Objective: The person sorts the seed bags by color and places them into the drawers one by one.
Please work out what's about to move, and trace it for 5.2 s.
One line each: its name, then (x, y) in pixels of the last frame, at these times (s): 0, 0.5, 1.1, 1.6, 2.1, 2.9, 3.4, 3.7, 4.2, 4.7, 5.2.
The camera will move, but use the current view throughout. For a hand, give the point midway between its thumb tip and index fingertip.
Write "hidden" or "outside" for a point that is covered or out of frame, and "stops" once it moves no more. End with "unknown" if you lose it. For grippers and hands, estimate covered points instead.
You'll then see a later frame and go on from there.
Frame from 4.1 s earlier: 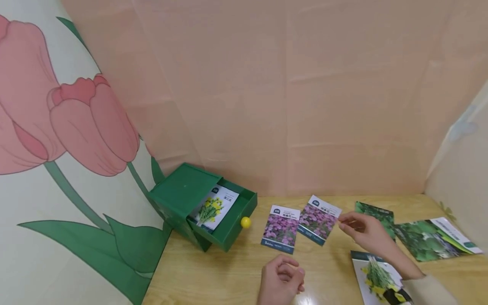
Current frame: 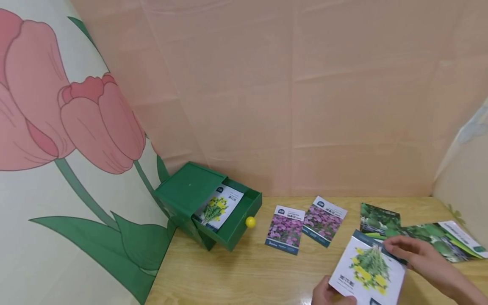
yellow flower seed packet: (369, 270) (358, 265) (344, 257) (332, 250) (317, 239) (298, 229) (284, 221) (274, 216) (262, 212) (252, 209) (241, 206)
left hand: (361, 290) (350, 284) (333, 273) (321, 261) (306, 253) (289, 250) (275, 243) (266, 237) (253, 232) (245, 230) (234, 226)
right hand: (390, 245) (388, 241) (380, 236) (369, 230) (356, 218) (337, 208) (323, 202) (315, 198) (300, 194) (289, 191) (278, 189)

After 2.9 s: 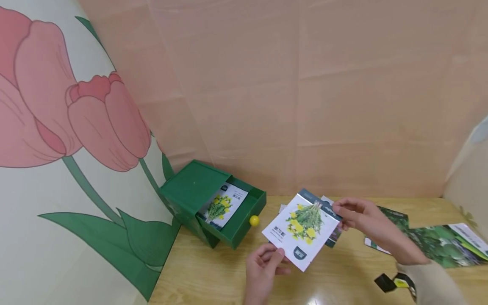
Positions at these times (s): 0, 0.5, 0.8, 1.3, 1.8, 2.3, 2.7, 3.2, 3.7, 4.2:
yellow flower seed packet: (302, 229) (288, 221) (278, 216) (265, 211) (256, 208) (245, 205) (238, 204) (234, 205) stops
left hand: (293, 250) (278, 243) (269, 236) (257, 232) (248, 229) (237, 225) (232, 225) (228, 224) (226, 226) (225, 226)
right hand: (342, 208) (328, 202) (319, 198) (305, 194) (294, 191) (283, 188) (276, 187) (270, 187) (266, 188) (265, 190)

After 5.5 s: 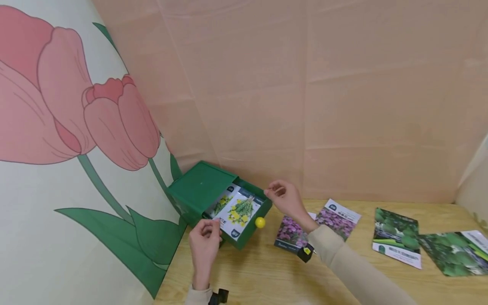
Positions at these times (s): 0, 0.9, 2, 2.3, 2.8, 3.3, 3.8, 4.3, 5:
green top drawer with yellow knob: (238, 213) (238, 213) (236, 212) (234, 211) (231, 210) (229, 208) (228, 207) stops
left hand: (228, 223) (210, 209) stops
right hand: (275, 191) (273, 212) (262, 222) (260, 221) (256, 218) (253, 216) (251, 215) (249, 214) (245, 211)

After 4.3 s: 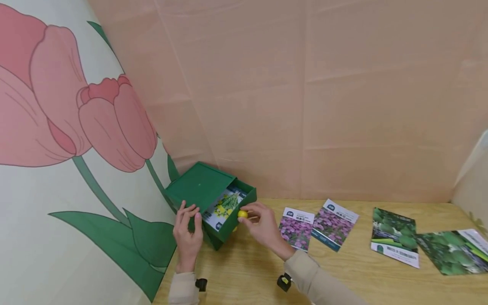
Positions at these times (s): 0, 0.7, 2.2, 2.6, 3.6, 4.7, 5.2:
green top drawer with yellow knob: (227, 209) (225, 208) (221, 203) stops
right hand: (248, 215) (244, 213) (233, 206) (232, 205) (229, 203) (238, 209) (236, 217)

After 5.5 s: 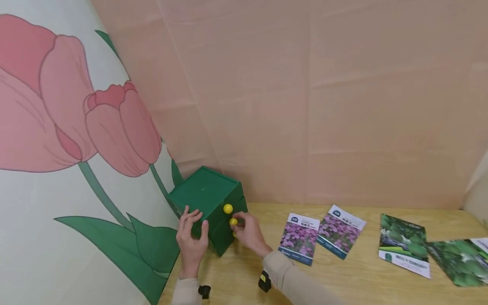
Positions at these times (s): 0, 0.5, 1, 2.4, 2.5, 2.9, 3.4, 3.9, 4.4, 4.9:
green middle drawer with yellow knob: (228, 220) (231, 222) (232, 222) (238, 227) (239, 227) (242, 229) (243, 230) stops
left hand: (213, 219) (213, 219) (213, 219) (213, 219) (213, 219) (213, 219) (213, 218) (212, 219) (214, 220) (231, 238)
right hand: (241, 223) (242, 225) (247, 226) (260, 236) (262, 237) (268, 241) (273, 245) (275, 247) (284, 244) (298, 235)

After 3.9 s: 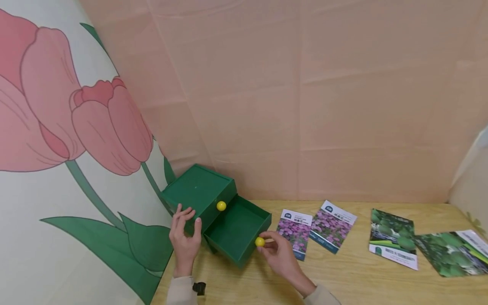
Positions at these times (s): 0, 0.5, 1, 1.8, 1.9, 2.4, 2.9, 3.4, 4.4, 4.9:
left hand: (206, 217) (207, 218) (224, 235) (294, 265) (298, 266) (297, 261) (293, 259) (296, 256) stops
right hand: (268, 243) (277, 240) (291, 231) (309, 215) (310, 213) (310, 214) (311, 216) (313, 219) (316, 217) (318, 213)

